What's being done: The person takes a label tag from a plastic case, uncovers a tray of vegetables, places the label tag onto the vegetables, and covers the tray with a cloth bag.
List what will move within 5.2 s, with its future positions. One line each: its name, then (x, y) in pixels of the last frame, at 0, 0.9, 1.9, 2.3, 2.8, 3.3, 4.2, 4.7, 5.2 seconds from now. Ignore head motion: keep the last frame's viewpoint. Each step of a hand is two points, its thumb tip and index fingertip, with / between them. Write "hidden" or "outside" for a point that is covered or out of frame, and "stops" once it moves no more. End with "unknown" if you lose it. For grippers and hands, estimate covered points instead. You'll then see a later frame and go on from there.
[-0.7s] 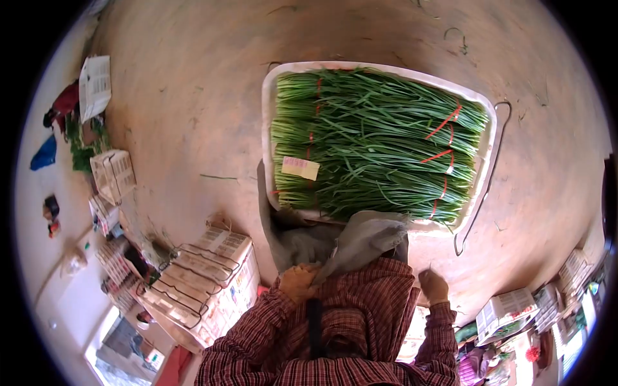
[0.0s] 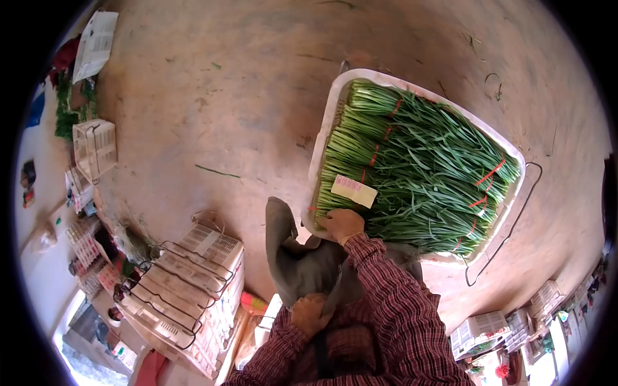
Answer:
yellow paper label tag: (354, 191) (353, 198) (474, 289) (473, 368) outside (465, 352) (452, 339) (525, 216) (543, 173)
grey woven cloth bag with blue print: (317, 265) (324, 266) (437, 317) (457, 329) (440, 347) (416, 348) (390, 329) (467, 236) (496, 206)
left hand: (332, 310)/(327, 300) (288, 293)/(277, 299) (383, 367)/(390, 338) (402, 350)/(418, 312) (391, 357)/(397, 349) outside/(348, 383) (308, 366)/(302, 355) (347, 164)/(333, 144) (450, 179)/(457, 153)
right hand: (316, 224)/(325, 223) (375, 200)/(371, 180) (486, 290)/(485, 284) (484, 361)/(481, 357) outside (472, 352)/(471, 345) (462, 337)/(461, 336) (536, 220)/(535, 215) (550, 181)/(549, 176)

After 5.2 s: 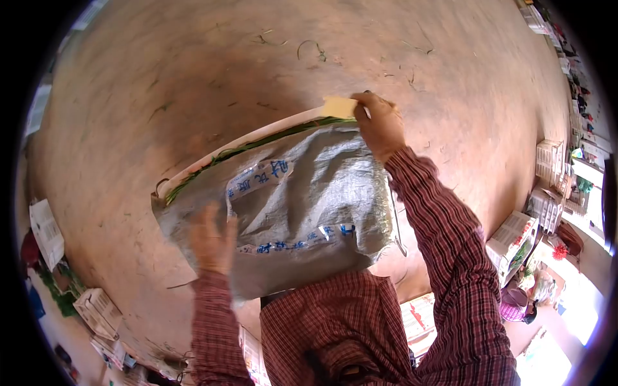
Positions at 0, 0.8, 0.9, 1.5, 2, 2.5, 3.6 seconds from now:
yellow paper label tag: (339, 107) (382, 221) (382, 227) (406, 209) (407, 198) (398, 200) (204, 278)
grey woven cloth bag with blue print: (285, 207) (332, 201) (340, 200) (343, 190) (308, 197) (288, 200) (229, 216)
bent metal wire crate handle: (395, 212) (346, 172) (341, 173) (361, 177) (378, 175) (390, 169) (246, 239)
left hand: (232, 222)/(215, 204) (347, 149)/(343, 135) (353, 135)/(347, 133) (368, 121)/(371, 108) (259, 166)/(250, 151) (273, 192)/(262, 170) (223, 273)/(232, 268)
right hand: (356, 104)/(356, 99) (386, 223)/(382, 226) (385, 230)/(380, 232) (407, 215)/(401, 216) (407, 208)/(405, 208) (398, 203)/(398, 200) (205, 265)/(201, 262)

